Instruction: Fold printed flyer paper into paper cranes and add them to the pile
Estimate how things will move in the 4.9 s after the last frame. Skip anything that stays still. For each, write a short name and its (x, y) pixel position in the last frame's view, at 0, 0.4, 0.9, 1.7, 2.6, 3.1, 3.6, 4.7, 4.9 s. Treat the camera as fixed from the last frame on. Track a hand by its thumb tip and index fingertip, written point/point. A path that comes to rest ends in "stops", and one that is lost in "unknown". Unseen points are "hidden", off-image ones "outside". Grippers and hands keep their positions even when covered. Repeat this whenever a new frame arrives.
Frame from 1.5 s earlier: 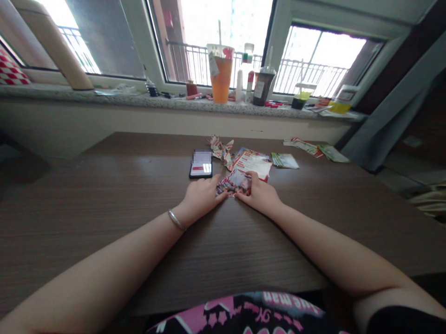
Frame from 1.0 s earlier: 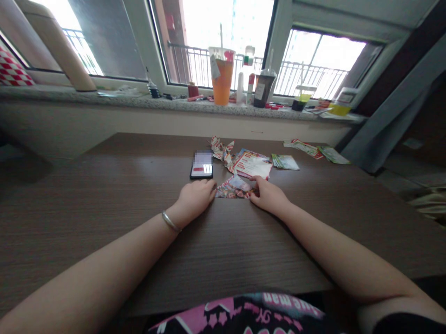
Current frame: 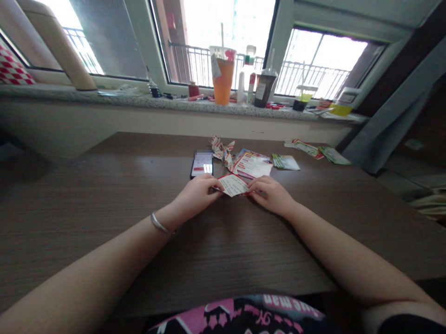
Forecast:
left hand: (221, 192)/(223, 193) (222, 206)/(224, 201) (228, 223)/(229, 207) (231, 199)/(224, 207) (220, 198)/(214, 203) (220, 197)/(213, 202) (219, 193)/(213, 197) (219, 193)/(218, 193) (223, 196)/(225, 198)
right hand: (251, 195)/(247, 195) (247, 204)/(243, 207) (245, 207)/(240, 208) (243, 209)/(238, 210) (243, 203)/(239, 202) (242, 204)/(237, 204) (242, 202)/(236, 202) (242, 202)/(232, 201) (245, 200)/(235, 198)

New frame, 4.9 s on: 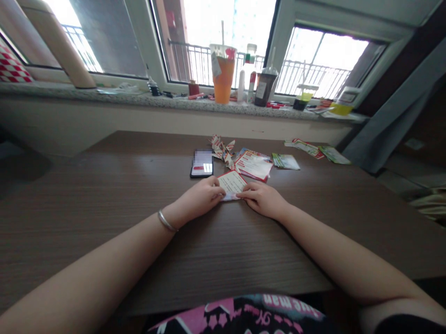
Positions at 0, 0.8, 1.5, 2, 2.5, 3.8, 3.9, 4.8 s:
left hand: (223, 196)/(226, 198) (223, 201)/(223, 201) (222, 201)/(224, 198) (223, 202)/(222, 200) (229, 205)/(231, 196) (231, 213)/(238, 198) stops
right hand: (245, 199)/(235, 197) (246, 198)/(236, 196) (245, 198)/(241, 198) (244, 197)/(240, 197) (244, 197)/(240, 197) (244, 202)/(239, 202) (244, 202)/(239, 202) (249, 198)/(244, 200)

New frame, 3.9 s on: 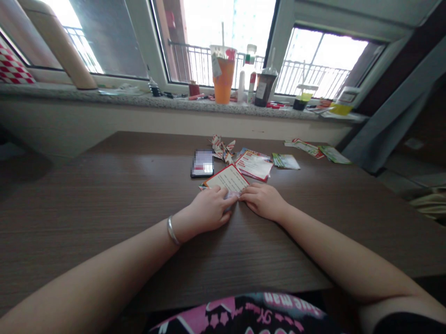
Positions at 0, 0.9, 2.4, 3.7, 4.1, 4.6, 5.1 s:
right hand: (244, 201)/(239, 201) (249, 198)/(244, 200) (243, 193)/(249, 195) (251, 195)/(251, 195) (256, 194)/(254, 195) (250, 199)/(244, 201) (252, 198)/(249, 200)

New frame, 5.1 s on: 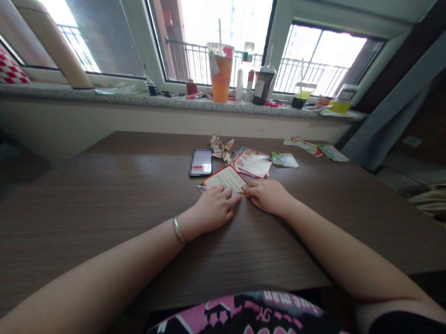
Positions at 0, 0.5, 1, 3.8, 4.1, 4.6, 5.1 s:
left hand: (236, 209)/(239, 199) (235, 209)/(239, 199) (235, 210)/(242, 198) (209, 202)/(208, 209) (219, 202)/(226, 200) (228, 205)/(239, 198) (225, 206)/(236, 198)
right hand: (249, 196)/(247, 199) (259, 195)/(257, 198) (251, 196)/(246, 197) (248, 199)/(248, 201) (247, 198)/(246, 199) (244, 200)/(240, 199) (244, 201)/(240, 200)

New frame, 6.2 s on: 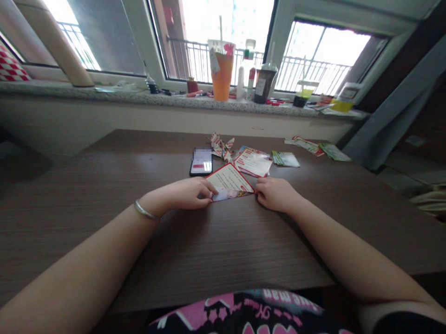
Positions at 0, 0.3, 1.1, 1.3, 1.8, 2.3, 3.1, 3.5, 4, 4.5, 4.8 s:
red-bordered printed flyer sheet: (229, 183) (231, 186) (233, 194) (234, 197) (234, 192) (234, 188) (239, 185) (240, 183) stops
left hand: (208, 201)/(211, 207) (216, 196)/(222, 193) (225, 209)/(225, 205) (228, 221)/(230, 206) (226, 207)/(228, 206) (225, 200)/(228, 198) (225, 201)/(228, 199) (226, 206)/(232, 198) (229, 216)/(240, 192) stops
right hand: (258, 195)/(258, 196) (257, 192)/(258, 193) (250, 196)/(239, 189) (248, 198)/(236, 190) (245, 199)/(243, 200) (247, 197)/(239, 197) (247, 197)/(244, 199) (251, 193)/(247, 195) (253, 188)/(252, 192) (252, 187)/(253, 189) (252, 188)/(254, 189)

